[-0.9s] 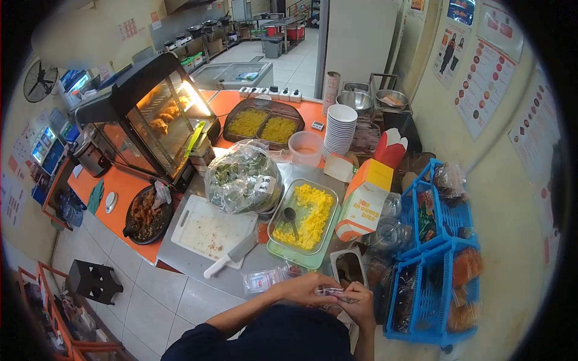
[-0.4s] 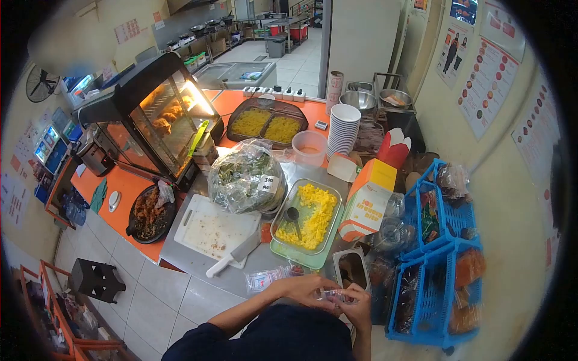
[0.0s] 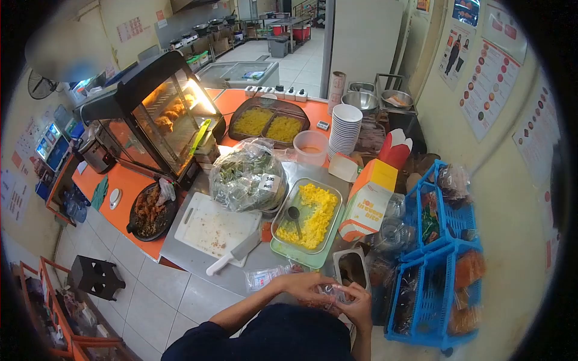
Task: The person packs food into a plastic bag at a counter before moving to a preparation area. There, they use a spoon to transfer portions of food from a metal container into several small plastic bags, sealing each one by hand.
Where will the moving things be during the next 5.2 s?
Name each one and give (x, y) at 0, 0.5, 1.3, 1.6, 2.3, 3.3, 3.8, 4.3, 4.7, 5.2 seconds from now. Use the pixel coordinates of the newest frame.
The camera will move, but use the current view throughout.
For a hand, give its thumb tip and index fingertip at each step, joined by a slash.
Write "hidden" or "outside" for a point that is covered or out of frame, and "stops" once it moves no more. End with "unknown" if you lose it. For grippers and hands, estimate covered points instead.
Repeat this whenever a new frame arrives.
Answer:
small clear plastic bag: (335, 292) (336, 293) (336, 291) (339, 290) (331, 271) (325, 263) (324, 260) (327, 263) (333, 269) (335, 270)
black long-handled spoon: (348, 269) (348, 269) (348, 269) (348, 269) (351, 273) (349, 272) (348, 275) (357, 276) (359, 291) (359, 281)
left hand: (332, 303)/(336, 294) (333, 302)/(342, 287) (335, 300)/(344, 285) (336, 300)/(345, 284) (331, 269)/(336, 266) (325, 245)/(335, 252) (324, 242)/(333, 250) (331, 246)/(337, 255) (337, 252)/(342, 262) (339, 253)/(345, 263)
right hand: (331, 300)/(336, 286) (332, 302)/(338, 288) (333, 300)/(336, 286) (342, 293)/(349, 290) (368, 280)/(370, 278) (354, 286)/(354, 282) (354, 287)/(353, 283) (365, 303)/(363, 296) (375, 306)/(371, 302) (369, 286)/(368, 282)

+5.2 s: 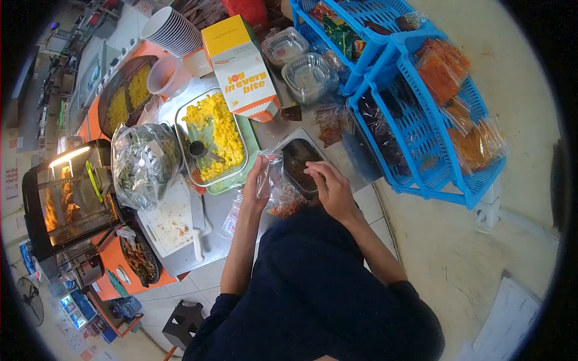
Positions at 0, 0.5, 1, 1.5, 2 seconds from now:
small clear plastic bag: (269, 174) (265, 174) (270, 176) (279, 182) (287, 184)
black long-handled spoon: (303, 166) (302, 165) (310, 178) (317, 190) (323, 191)
left hand: (255, 155)/(274, 156) (251, 155)/(269, 156) (256, 156)/(275, 157) (266, 162)/(284, 163) (274, 164)/(292, 166)
right hand: (315, 171)/(310, 166) (326, 190)/(314, 185) (334, 203)/(323, 198) (337, 200)/(332, 193) (346, 203)/(342, 201)

